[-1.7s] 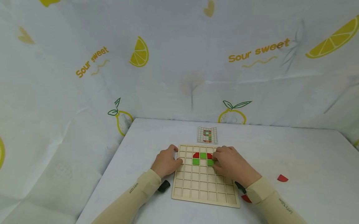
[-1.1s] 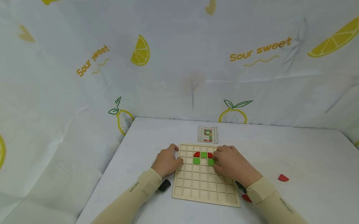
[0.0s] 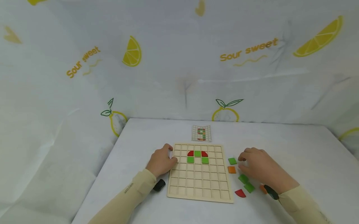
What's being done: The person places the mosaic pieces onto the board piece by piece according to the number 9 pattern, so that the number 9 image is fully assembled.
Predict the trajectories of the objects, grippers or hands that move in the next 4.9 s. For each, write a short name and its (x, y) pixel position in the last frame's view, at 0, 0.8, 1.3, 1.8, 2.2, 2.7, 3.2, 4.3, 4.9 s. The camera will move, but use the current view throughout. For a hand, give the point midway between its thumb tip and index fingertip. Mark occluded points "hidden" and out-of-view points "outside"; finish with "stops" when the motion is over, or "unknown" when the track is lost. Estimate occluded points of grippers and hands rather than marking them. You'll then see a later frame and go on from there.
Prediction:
red quarter-circle tile: hidden (254, 175) (254, 175) (235, 165) (214, 160) (197, 162) (191, 165) stops
right hand: (244, 167) (260, 179) (262, 179) (241, 170) (220, 165) (203, 165) (197, 167) stops

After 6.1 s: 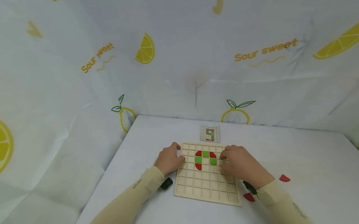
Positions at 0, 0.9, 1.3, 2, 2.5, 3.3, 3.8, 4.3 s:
green square tile: hidden (242, 163) (243, 164) (244, 162) (244, 162) (227, 162) (212, 164) (207, 165)
right hand: (225, 165) (246, 165) (247, 166) (248, 166) (248, 165) (230, 165) (216, 166) (212, 168)

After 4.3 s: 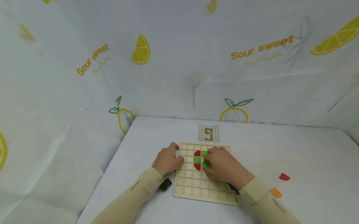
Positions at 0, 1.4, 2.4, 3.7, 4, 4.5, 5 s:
right hand: (211, 168) (210, 170) (211, 169) (214, 169) (226, 172) (261, 188) (280, 198)

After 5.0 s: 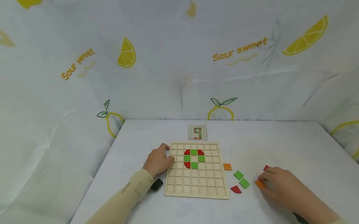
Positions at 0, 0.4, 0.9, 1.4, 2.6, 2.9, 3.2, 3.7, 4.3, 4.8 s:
orange square tile: (260, 184) (259, 183) (255, 177) (228, 166) (202, 165) stops
right hand: (265, 188) (264, 187) (259, 181) (233, 170) (207, 167) stops

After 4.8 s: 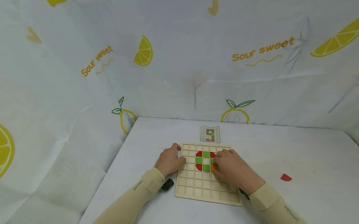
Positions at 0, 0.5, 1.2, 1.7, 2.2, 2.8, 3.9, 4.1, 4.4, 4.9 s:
green square tile: (253, 182) (253, 182) (253, 182) (253, 182) (253, 182) (254, 179) (233, 169) (227, 168) (221, 169) (215, 173)
right hand: (221, 171) (221, 171) (220, 171) (231, 170) (257, 181) (260, 184) (238, 173) (232, 173) (226, 173) (221, 177)

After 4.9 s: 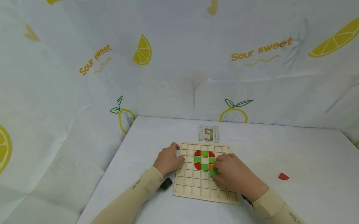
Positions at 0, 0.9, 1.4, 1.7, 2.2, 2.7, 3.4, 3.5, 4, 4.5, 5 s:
green square tile: hidden hidden hidden hidden hidden hidden (260, 188) (260, 188) (254, 183) (229, 175) (218, 178)
right hand: (219, 176) (220, 177) (219, 177) (219, 177) (221, 176) (248, 183) (265, 195) (266, 195) (260, 189) (236, 181) (223, 182)

